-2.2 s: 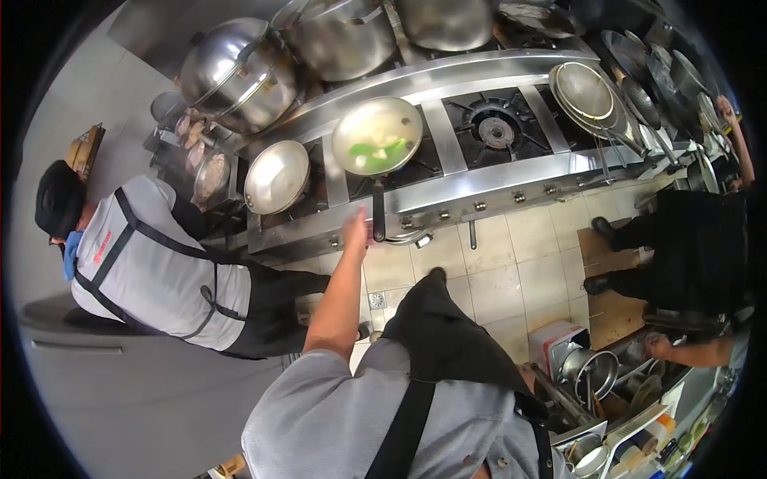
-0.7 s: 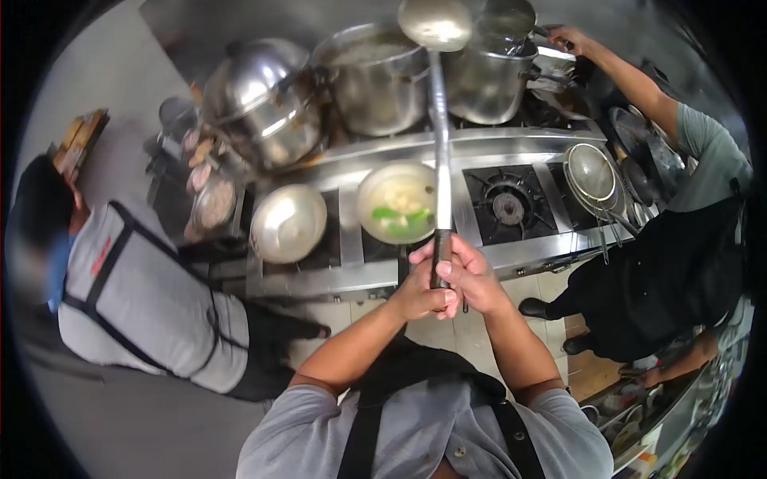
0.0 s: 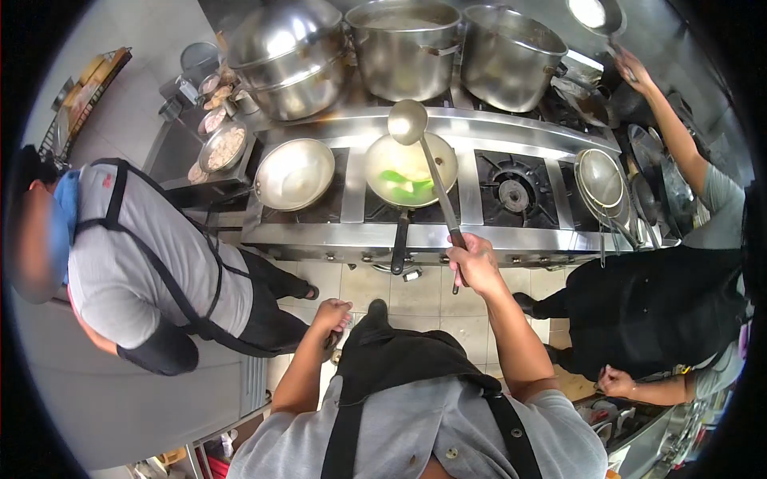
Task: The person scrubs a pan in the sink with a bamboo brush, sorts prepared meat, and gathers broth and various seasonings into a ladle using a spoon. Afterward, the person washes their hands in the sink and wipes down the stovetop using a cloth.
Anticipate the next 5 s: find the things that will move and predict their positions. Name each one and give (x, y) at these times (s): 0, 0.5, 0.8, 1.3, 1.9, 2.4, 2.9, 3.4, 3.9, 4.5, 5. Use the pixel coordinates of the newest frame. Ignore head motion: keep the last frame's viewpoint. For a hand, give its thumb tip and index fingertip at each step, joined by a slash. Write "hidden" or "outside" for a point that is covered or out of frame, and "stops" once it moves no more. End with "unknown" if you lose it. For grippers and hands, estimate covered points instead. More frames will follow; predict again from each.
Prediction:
long-handled steel ladle: (434, 177) (425, 186) (421, 187) (416, 185) (219, 164) (150, 128) (206, 134) (512, 341) (548, 448) (523, 407) (549, 410)
left hand: (352, 301)/(349, 306) (346, 301)/(345, 304) (330, 317)/(332, 321) (319, 333)/(321, 338) (276, 327)/(279, 331) (247, 295)/(251, 298) (221, 214)/(223, 218) (394, 418)/(428, 394) (478, 451)/(487, 445) (513, 405)/(509, 404) (539, 402)/(534, 402)
right hand: (453, 246)/(451, 247) (433, 229)/(435, 234) (429, 228)/(431, 231) (432, 224)/(434, 229) (249, 167)/(239, 178) (172, 160)/(176, 151) (214, 247)/(230, 244) (377, 412)/(389, 400) (438, 467)/(461, 455) outside outside

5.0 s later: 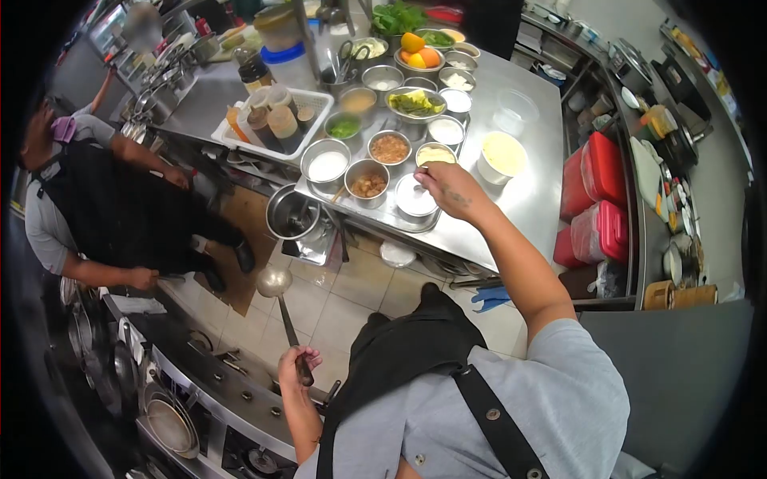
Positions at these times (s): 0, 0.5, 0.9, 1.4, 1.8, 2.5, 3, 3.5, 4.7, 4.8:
long-handled steel ladle: (288, 323) (279, 320) (278, 316) (268, 306) (261, 301) (257, 298) (264, 278) (310, 233) (395, 190) (383, 191)
small metal spoon: (419, 177) (442, 166) (434, 175) (454, 164) (470, 152) (467, 155) (465, 161) (465, 162) (467, 127) (462, 132)
left hand: (298, 344)/(303, 345) (298, 350)/(302, 349) (298, 350)/(301, 347) (293, 351)/(295, 350) (290, 355)/(291, 351) (290, 376)/(289, 366) (304, 380)/(299, 369) (339, 359)/(329, 347) (411, 314)/(406, 296) (410, 309)/(400, 296)
right hand: (419, 174)/(424, 178) (448, 159)/(442, 158) (438, 174)/(434, 171) (470, 150)/(462, 153) (490, 136)/(482, 143) (483, 144)/(476, 147) (479, 148)/(471, 152) (482, 146)/(473, 150) (494, 113)/(488, 115) (482, 115)/(478, 118)

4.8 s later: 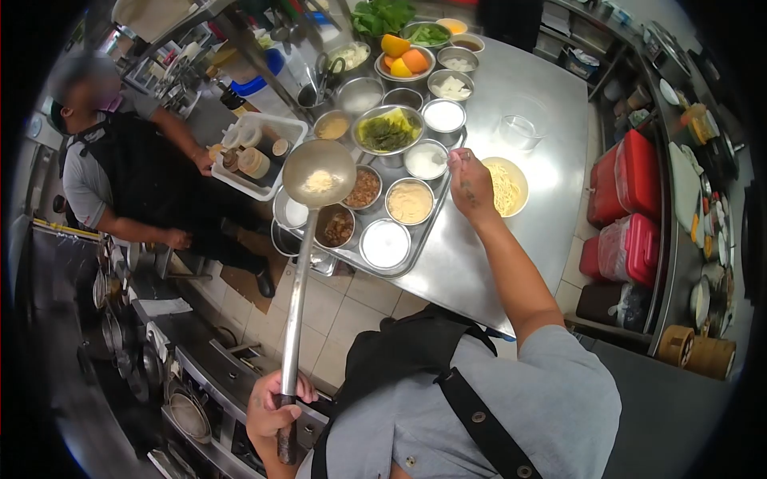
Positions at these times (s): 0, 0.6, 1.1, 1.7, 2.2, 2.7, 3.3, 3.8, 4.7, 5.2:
long-handled steel ladle: (298, 287) (293, 295) (283, 291) (288, 297) (303, 306) (307, 306) (307, 306) (319, 305) (284, 310) (301, 309)
small metal spoon: (446, 160) (439, 167) (448, 157) (457, 163) (467, 156) (452, 160) (460, 160) (437, 152) (433, 190) (441, 170)
left hand: (300, 411)/(304, 392) (296, 409)/(298, 392) (291, 413)/(293, 396) (291, 418)/(293, 401) (295, 421)/(301, 404) (298, 421)/(302, 404) (296, 419)/(301, 401) (302, 413)/(307, 398) (284, 422)/(288, 403) (297, 417)/(298, 405)
right hand: (457, 150)/(454, 152) (449, 157)/(446, 159) (455, 146)/(452, 151) (472, 153)/(462, 156) (487, 147)/(477, 148) (464, 148)/(456, 152) (480, 152)/(471, 152) (465, 144)/(453, 145) (445, 176)/(438, 181) (472, 156)/(458, 160)

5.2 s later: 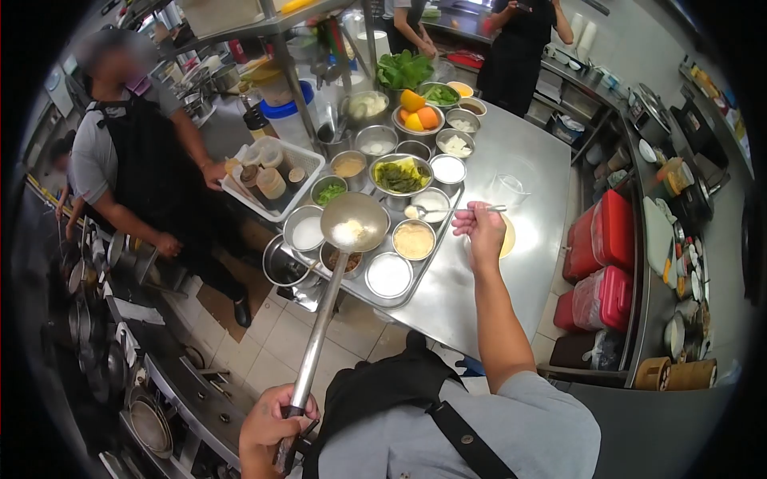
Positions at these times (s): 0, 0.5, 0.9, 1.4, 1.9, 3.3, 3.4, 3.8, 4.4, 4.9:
long-handled steel ladle: (324, 314) (268, 335) (234, 362) (251, 386) (323, 402) outside outside outside outside outside
small metal spoon: (451, 211) (416, 249) (391, 270) (400, 264) (427, 202) hidden hidden hidden hidden hidden
left hand: (306, 422)/(308, 410) (257, 444)/(261, 428) (237, 450)/(240, 437) (262, 464)/(263, 453) outside/(354, 478) outside outside outside outside outside
right hand: (478, 201)/(465, 203) (440, 232)/(433, 234) (407, 253)/(405, 256) (432, 243)/(422, 247) (430, 186)/(424, 191) outside outside outside outside outside

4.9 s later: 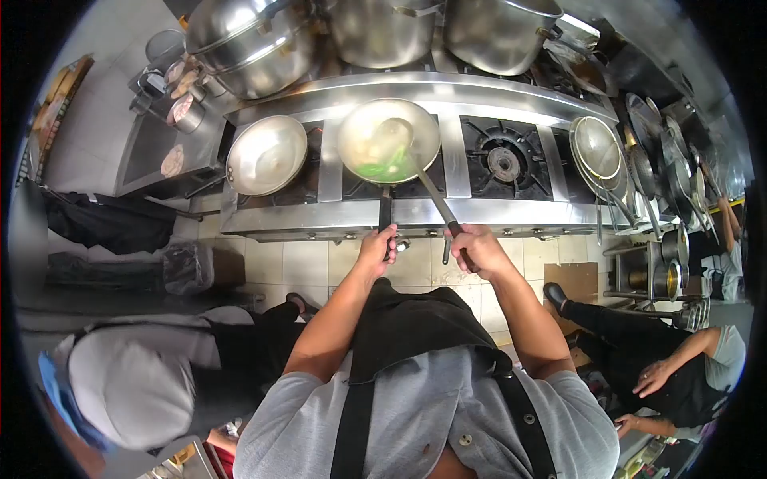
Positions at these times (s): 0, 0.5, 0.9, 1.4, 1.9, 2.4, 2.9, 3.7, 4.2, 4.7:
long-handled steel ladle: (427, 182) (433, 163) (417, 172) (400, 173) (401, 182) (422, 200) (534, 247) (560, 402) (599, 415) (596, 435)
squeeze bottle of brown sauce: (585, 475) (585, 475) (585, 475) (585, 475) (585, 475) (585, 475) (585, 475) outside (594, 461) (588, 471)
left hand: (394, 222)/(392, 232) (394, 223)/(390, 232) (392, 226)/(392, 231) (382, 251)/(384, 252) (372, 251)/(374, 253) (375, 273)/(377, 274) (475, 353)/(479, 340) (517, 413)/(519, 410) (574, 414)/(574, 412) (573, 435)/(572, 431)
right hand: (457, 241)/(451, 236) (460, 243)/(462, 238) (437, 247)/(439, 239) (412, 254)/(410, 246) (400, 255)/(403, 253) (412, 279)/(422, 276) (445, 355)/(459, 341) outside (606, 445)/(613, 441) (601, 456)/(609, 450)

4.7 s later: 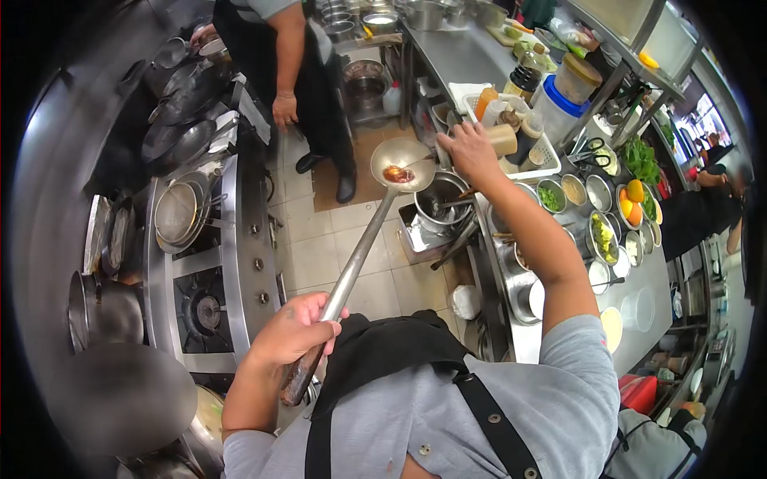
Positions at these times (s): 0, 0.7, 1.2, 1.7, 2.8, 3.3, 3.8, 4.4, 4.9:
long-handled steel ladle: (361, 251) (259, 367) (204, 436) (198, 430) (181, 413) (137, 437) (105, 454) (114, 453) hidden
squeeze bottle of brown sauce: (489, 144) (514, 131) hidden hidden hidden hidden hidden hidden hidden
left hand: (338, 326)/(345, 312) (298, 428)/(297, 412) (238, 430)/(237, 428) (250, 444)/(247, 450) (370, 426)/(378, 428) (375, 412)/(379, 415) (392, 438)/(393, 435) (404, 465)/(409, 456) outside/(433, 475)
right hand: (455, 144)/(445, 134) (497, 142)/(506, 130) (247, 428)/(248, 423) (245, 423)/(238, 411) (226, 378)/(209, 378) (162, 413)/(160, 420) (109, 443)/(101, 436) (230, 401)/(226, 393) (345, 403)/(338, 401)

